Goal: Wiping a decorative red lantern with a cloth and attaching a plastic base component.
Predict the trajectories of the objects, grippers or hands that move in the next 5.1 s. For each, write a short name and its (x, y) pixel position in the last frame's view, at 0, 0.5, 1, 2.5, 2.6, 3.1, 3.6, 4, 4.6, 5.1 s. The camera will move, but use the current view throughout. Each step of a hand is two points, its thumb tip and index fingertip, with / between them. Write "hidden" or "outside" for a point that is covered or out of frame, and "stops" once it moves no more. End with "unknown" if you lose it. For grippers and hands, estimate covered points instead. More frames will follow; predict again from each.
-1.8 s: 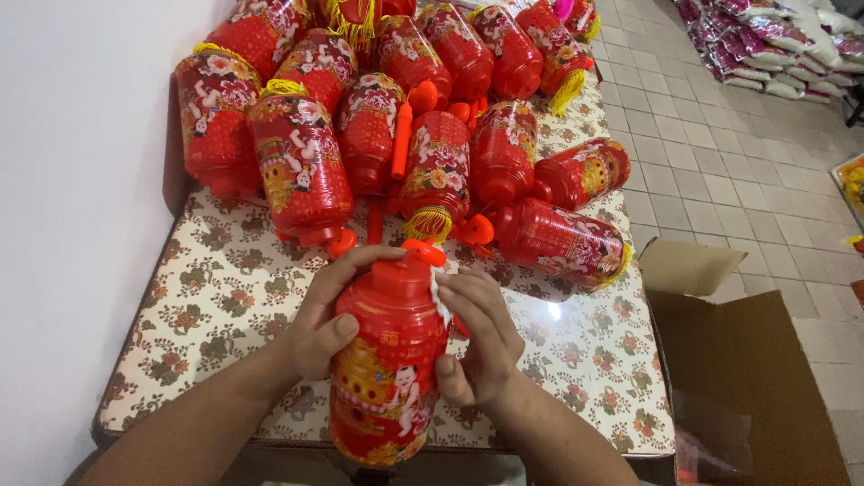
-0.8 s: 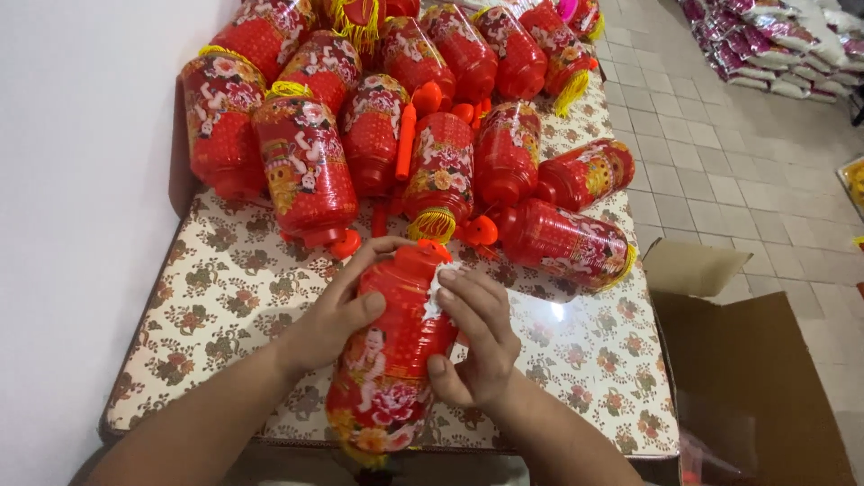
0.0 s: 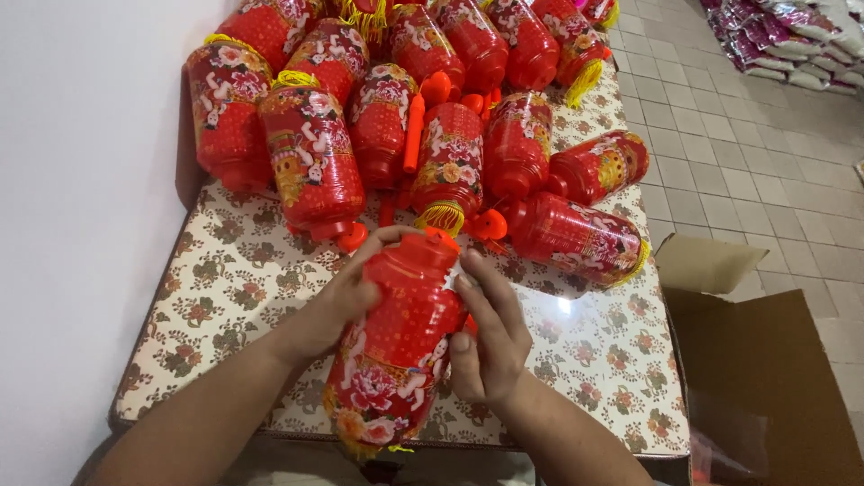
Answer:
red decorated plastic lantern with orange handle: (396, 337) (393, 336) (391, 338) (393, 330) (390, 328) (392, 335) (392, 332) (390, 323) (384, 336) (416, 319)
small white wiping cloth: (454, 277) (446, 288) (434, 318) (452, 286) (447, 295) (455, 275) (450, 287) (443, 305) (452, 308) (473, 248)
left hand: (387, 293)/(427, 239) (375, 302)/(413, 245) (374, 318)/(414, 249) (376, 349)/(407, 250) (374, 341)/(402, 245) (378, 354)/(412, 256) (397, 358)/(420, 263) (397, 354)/(407, 251) (371, 348)/(396, 250) (364, 306)/(397, 251)
right hand: (464, 336)/(462, 282) (467, 344)/(456, 299) (451, 382)/(453, 328) (463, 374)/(463, 301) (461, 391)/(458, 321) (452, 385)/(459, 302) (450, 389)/(452, 308) (439, 417)/(435, 346) (448, 408)/(467, 325) (458, 363)/(494, 284)

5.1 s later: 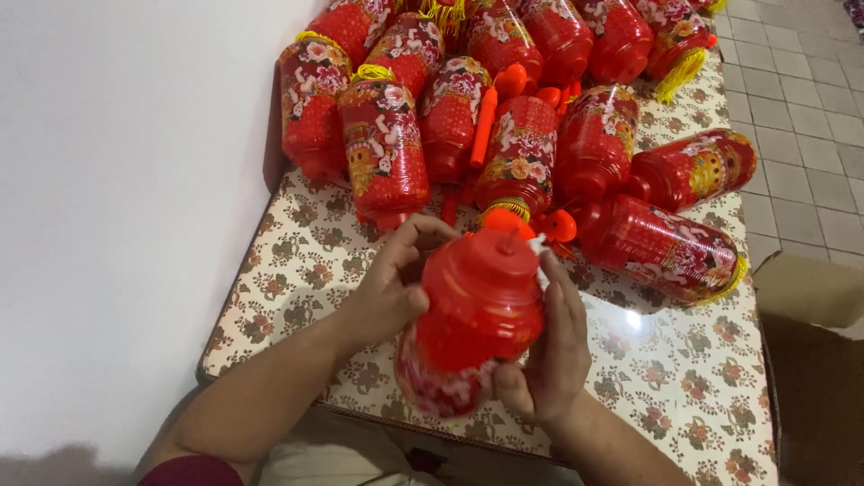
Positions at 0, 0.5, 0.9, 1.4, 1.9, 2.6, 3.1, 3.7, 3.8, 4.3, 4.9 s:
red decorated plastic lantern with orange handle: (473, 317) (469, 320) (459, 311) (462, 309) (468, 312) (457, 330) (461, 322) (470, 319) (469, 321) (471, 307) (469, 306)
small white wiping cloth: (539, 250) (537, 253) (520, 290) (511, 306) (529, 313) (517, 305) (508, 312) (548, 316) (551, 308) (546, 287) (537, 282)
left hand: (423, 298)/(459, 247) (432, 319)/(486, 245) (431, 279)/(485, 227) (449, 343)/(470, 232) (458, 358)/(475, 240) (440, 356)/(482, 260) (449, 350)/(478, 244) (458, 356)/(482, 242) (455, 355)/(480, 241) (465, 343)/(470, 229) (447, 336)/(457, 226)
right hand: (512, 368)/(559, 289) (506, 367)/(547, 281) (475, 366)/(522, 309) (481, 393)/(528, 318) (509, 358)/(531, 319) (497, 386)/(528, 309) (499, 363)/(518, 323) (538, 328)/(544, 314) (547, 319)/(552, 313) (557, 297)/(552, 279) (525, 340)/(547, 279)

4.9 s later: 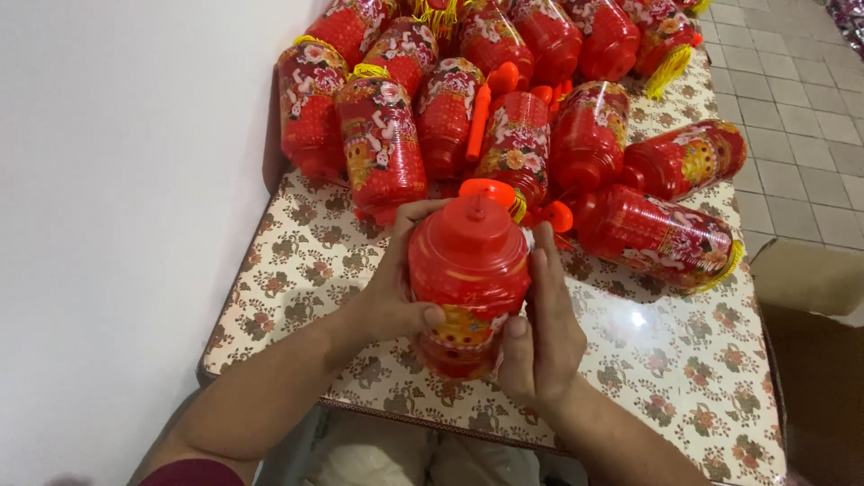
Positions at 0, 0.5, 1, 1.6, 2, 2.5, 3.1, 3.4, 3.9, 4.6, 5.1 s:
red decorated plastic lantern with orange handle: (467, 286) (462, 293) (455, 288) (452, 293) (461, 295) (463, 290) (464, 293) (448, 304) (431, 307) (449, 289) (451, 286)
small white wiping cloth: (533, 262) (525, 255) (509, 278) (517, 257) (491, 267) (504, 256) (510, 246) (504, 241) (483, 290) (503, 246) (495, 265)
left hand: (445, 314)/(453, 210) (437, 317)/(462, 216) (419, 305)/(447, 211) (421, 292)/(465, 203) (459, 301)/(476, 221) (451, 300)/(467, 218) (449, 305)/(487, 214) (403, 266)/(486, 237) (390, 224)/(466, 218) (414, 272)/(451, 210) (446, 308)/(438, 214)
right hand: (523, 319)/(543, 256) (529, 335)/(533, 261) (513, 370)/(510, 307) (496, 337)/(530, 281) (470, 343)/(490, 302) (488, 338)/(511, 279) (475, 335)/(513, 275) (485, 355)/(511, 279) (495, 380)/(482, 310) (491, 349)/(512, 261) (494, 357)/(499, 284)

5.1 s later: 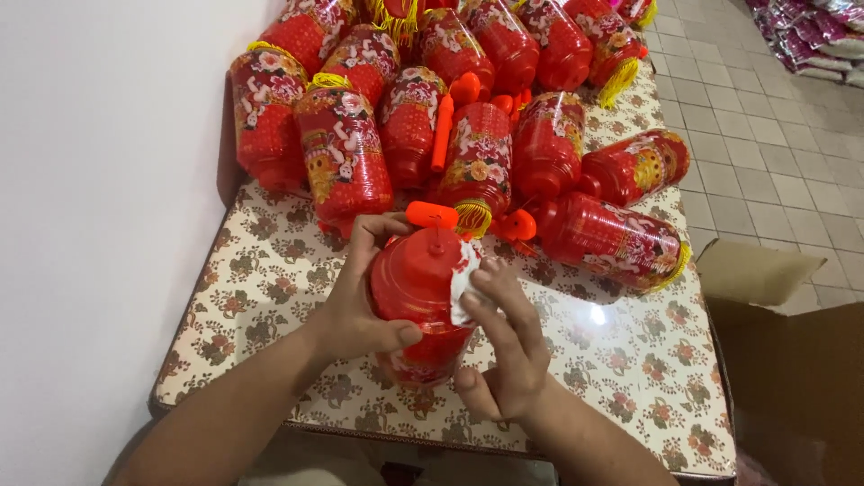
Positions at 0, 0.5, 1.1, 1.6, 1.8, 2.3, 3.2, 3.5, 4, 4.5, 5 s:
red decorated plastic lantern with orange handle: (421, 305) (421, 306) (417, 308) (418, 312) (419, 315) (422, 318) (420, 319) (420, 317) (424, 321) stops
small white wiping cloth: (464, 282) (468, 271) (467, 265) (459, 278) (461, 275) (450, 292) (444, 294) (451, 292) (473, 259) (481, 286) (476, 302)
left hand: (417, 330)/(406, 231) (414, 324)/(404, 232) (402, 314)/(405, 230) (408, 324)/(410, 240) (406, 322)/(413, 239) (412, 318)/(416, 241) (421, 317)/(416, 241) (413, 314)/(411, 239) (408, 318)/(415, 240) (408, 331)/(423, 246) (409, 324)/(421, 245)
right hand: (467, 375)/(469, 301) (470, 360)/(473, 285) (453, 370)/(461, 295) (458, 388)/(453, 317) (451, 384)/(455, 314) (447, 376)/(446, 313) (447, 365)/(438, 313) (462, 348)/(451, 310) (477, 340)/(482, 269) (500, 326)/(488, 298) (489, 336)/(479, 298)

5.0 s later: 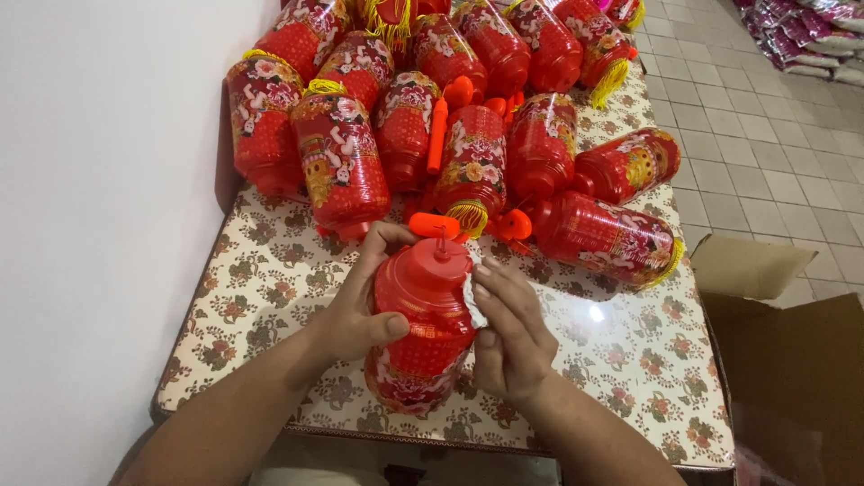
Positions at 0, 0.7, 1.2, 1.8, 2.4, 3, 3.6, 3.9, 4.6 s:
small white wiping cloth: (474, 300) (472, 294) (479, 275) (481, 277) (474, 256) (470, 287) (472, 284) (471, 277) (473, 265)
left hand: (409, 321)/(419, 244) (405, 321)/(418, 245) (399, 314)/(424, 242) (401, 284)/(430, 237) (373, 272)/(423, 231) (395, 297)/(431, 238) (397, 278)/(430, 239) (395, 271)/(427, 233) (392, 266)/(424, 233)
right hand: (488, 333)/(477, 295) (488, 333)/(477, 294) (489, 337)/(481, 273) (489, 331)/(485, 271) (476, 332)/(485, 259) (474, 353)/(469, 287) (476, 355)/(473, 280) (475, 348)/(473, 274) (474, 333)/(479, 260)

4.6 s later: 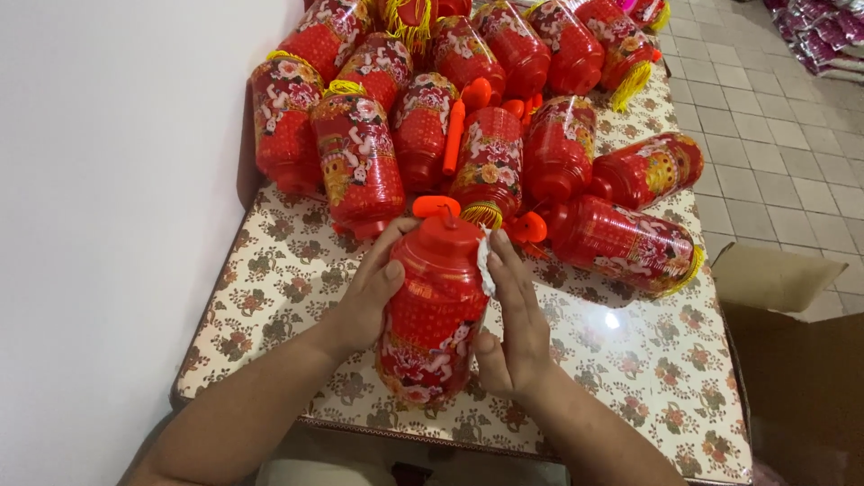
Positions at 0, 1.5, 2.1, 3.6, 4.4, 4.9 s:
small white wiping cloth: (485, 265) (482, 269) (485, 267) (495, 285) (482, 309) (482, 306)
left hand: (405, 263)/(437, 232) (387, 262)/(429, 225) (397, 274)/(438, 234) (408, 284)/(444, 246) (392, 258)/(448, 244) (394, 256)/(444, 243)
right hand: (484, 332)/(491, 260) (479, 347)/(493, 263) (480, 354)/(491, 263) (499, 334)/(491, 283) (482, 319)/(479, 321) (479, 320)/(476, 323)

